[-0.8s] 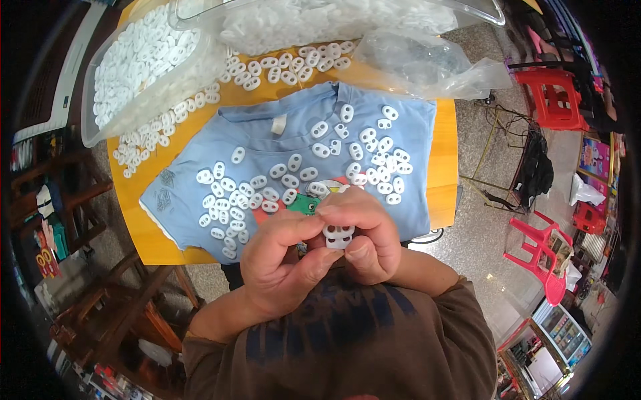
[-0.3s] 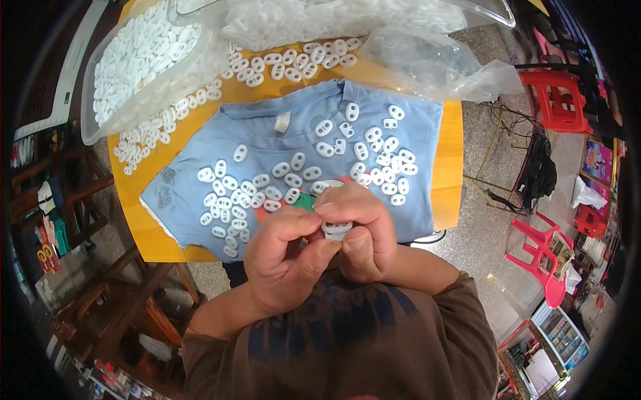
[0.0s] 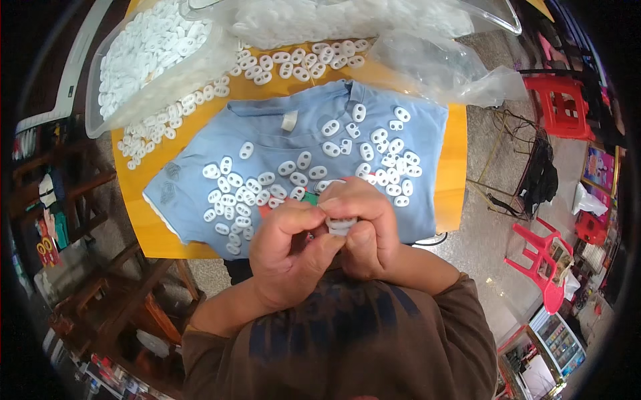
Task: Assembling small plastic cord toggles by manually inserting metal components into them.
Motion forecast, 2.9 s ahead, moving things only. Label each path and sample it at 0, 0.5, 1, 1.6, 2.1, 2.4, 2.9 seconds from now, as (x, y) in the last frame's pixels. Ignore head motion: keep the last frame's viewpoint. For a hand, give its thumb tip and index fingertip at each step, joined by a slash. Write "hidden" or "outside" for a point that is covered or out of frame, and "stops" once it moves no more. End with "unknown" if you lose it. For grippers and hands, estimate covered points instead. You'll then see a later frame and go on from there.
white plastic cord toggle: (340, 226) (342, 233) (327, 244) (308, 257) (291, 269) (288, 292) (318, 327)
left hand: (339, 244)/(319, 221) (340, 254)/(323, 210) (341, 248)/(327, 231) (317, 265)/(298, 241) (282, 279)/(272, 270) (281, 295)/(279, 293) (308, 327)/(309, 325)
right hand: (359, 242)/(331, 207) (356, 252)/(327, 213) (352, 255)/(332, 226) (324, 272)/(296, 232) (305, 276)/(299, 258) (295, 298)/(275, 284) (318, 332)/(310, 326)

